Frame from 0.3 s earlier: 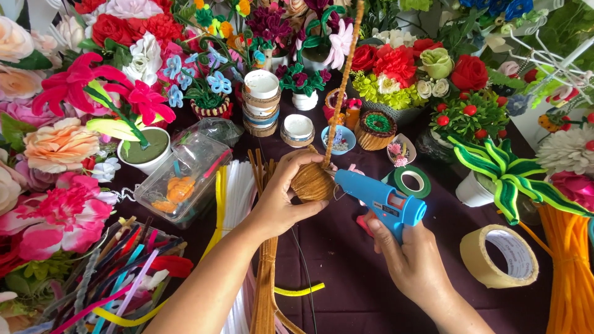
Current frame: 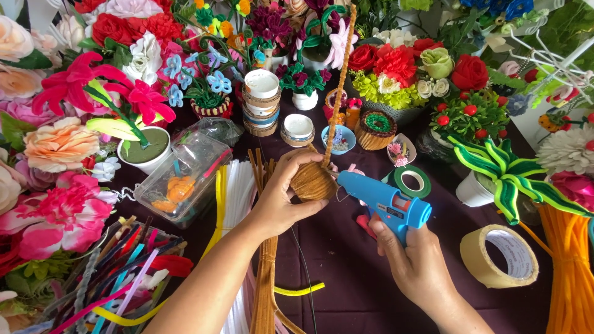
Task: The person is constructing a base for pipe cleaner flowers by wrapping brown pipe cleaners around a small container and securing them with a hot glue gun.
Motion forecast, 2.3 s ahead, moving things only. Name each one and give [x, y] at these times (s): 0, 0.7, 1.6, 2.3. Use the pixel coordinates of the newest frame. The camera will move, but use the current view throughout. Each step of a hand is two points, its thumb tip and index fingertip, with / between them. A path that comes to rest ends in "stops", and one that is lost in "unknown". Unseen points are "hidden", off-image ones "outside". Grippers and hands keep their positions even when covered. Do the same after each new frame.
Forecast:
right hand: [377, 228]/[379, 215] [376, 226]/[377, 229] [375, 229]/[383, 207] [380, 234]/[386, 227]

